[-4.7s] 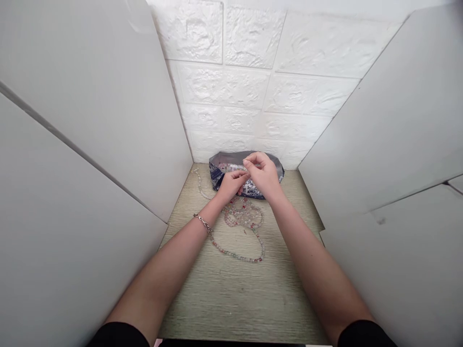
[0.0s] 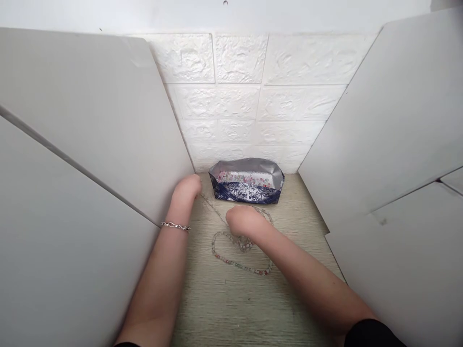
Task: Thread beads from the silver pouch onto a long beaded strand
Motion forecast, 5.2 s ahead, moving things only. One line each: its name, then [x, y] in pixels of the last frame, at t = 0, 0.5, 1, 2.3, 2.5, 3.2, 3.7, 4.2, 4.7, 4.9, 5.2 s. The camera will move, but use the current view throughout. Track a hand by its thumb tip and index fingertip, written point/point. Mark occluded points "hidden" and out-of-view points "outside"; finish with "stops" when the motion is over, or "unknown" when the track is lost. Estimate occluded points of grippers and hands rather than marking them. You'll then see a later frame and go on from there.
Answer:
long multicolored beaded strand: [243, 246] [242, 238] [241, 236] [242, 235] stops
left hand: [200, 193]/[199, 196] [193, 199]/[195, 199] unknown
right hand: [236, 228]/[232, 225] [224, 208]/[222, 208] [218, 193]/[217, 195] [221, 195]/[225, 196] [222, 194]/[226, 194] [222, 189]/[225, 191] [220, 186]/[220, 186] [215, 180]/[216, 189] [235, 166]/[232, 173] [236, 162]/[232, 170] [230, 167]/[225, 176]

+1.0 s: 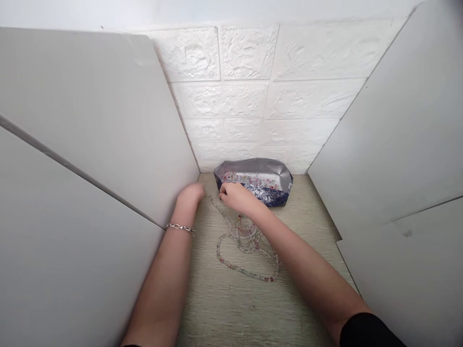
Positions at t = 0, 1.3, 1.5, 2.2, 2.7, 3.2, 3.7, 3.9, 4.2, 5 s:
right hand: [223, 195]/[221, 196] [226, 197]/[230, 198] [228, 195]/[231, 195] [227, 190]/[230, 192] [225, 187]/[225, 187] [220, 182]/[221, 191] [241, 169]/[237, 175] [242, 165]/[237, 172] [235, 169]/[230, 178] [258, 162]/[253, 167]

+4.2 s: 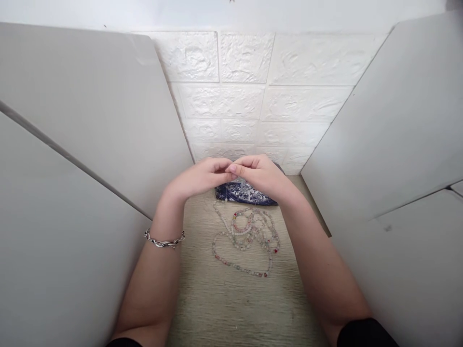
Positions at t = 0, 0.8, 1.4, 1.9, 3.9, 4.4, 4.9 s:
long multicolored beaded strand: [246, 234] [248, 234] [248, 234] [251, 235] [276, 232] [279, 199] [327, 175]
left hand: [239, 177]/[238, 181] [240, 161]/[243, 170] [251, 173]/[247, 184] [250, 151]/[244, 172] [268, 237]/[272, 236] [291, 158]/[287, 170] unknown
right hand: [233, 167]/[228, 176] [255, 161]/[250, 166] [255, 170]/[252, 175] [246, 158]/[235, 175] unknown

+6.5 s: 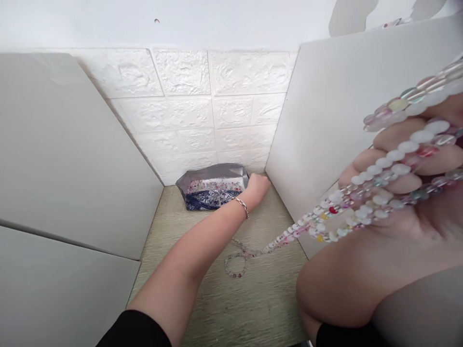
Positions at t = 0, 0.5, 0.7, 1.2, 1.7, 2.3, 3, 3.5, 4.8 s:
long multicolored beaded strand: [354, 204] [305, 167] [291, 157] [266, 137] [262, 176] [261, 183] [260, 191] hidden [253, 190]
clear beading thread: hidden hidden hidden [207, 161] [196, 163] [211, 174] hidden hidden [215, 167]
left hand: [264, 184]/[263, 188] [200, 132]/[204, 136] [197, 136]/[200, 139] [200, 142]/[201, 145] [195, 144]/[195, 151] [212, 164]/[212, 170] [216, 169]/[216, 175] [223, 172]/[222, 178] [199, 167]/[200, 170]

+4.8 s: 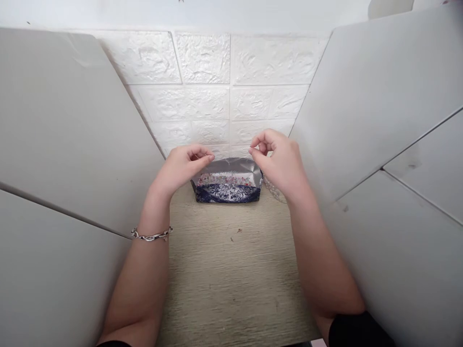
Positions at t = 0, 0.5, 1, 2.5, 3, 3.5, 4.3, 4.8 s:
clear beading thread: [230, 159] [228, 134] [232, 171] [264, 218] [238, 201] [205, 186] [226, 165] [356, 171]
left hand: [214, 159]/[214, 162] [198, 141]/[197, 142] [195, 158]/[188, 170] [206, 158]/[207, 171] [208, 160]/[210, 166] [213, 158]/[216, 167] [221, 169]/[221, 178] [209, 167]/[212, 172]
right hand: [254, 149]/[250, 149] [267, 134]/[258, 133] [285, 124]/[278, 151] unknown

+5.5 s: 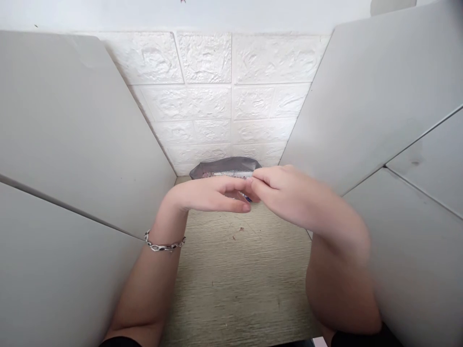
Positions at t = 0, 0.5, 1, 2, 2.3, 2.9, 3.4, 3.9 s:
clear beading thread: [295, 207] [241, 165] [215, 176] [225, 172] [225, 172] hidden hidden hidden
left hand: [248, 208]/[255, 206] [225, 156]/[226, 174] [176, 129]/[187, 153] [224, 167]/[221, 174] [225, 170]/[219, 178] [218, 167]/[217, 172] [211, 171]/[209, 175] [206, 169]/[205, 173]
right hand: [255, 182]/[263, 203] [252, 176]/[257, 191] [238, 200]/[237, 204] [230, 174]/[229, 180] [230, 169]/[228, 173] [224, 178]/[220, 177] [216, 177]/[216, 175] [220, 179]/[215, 179]

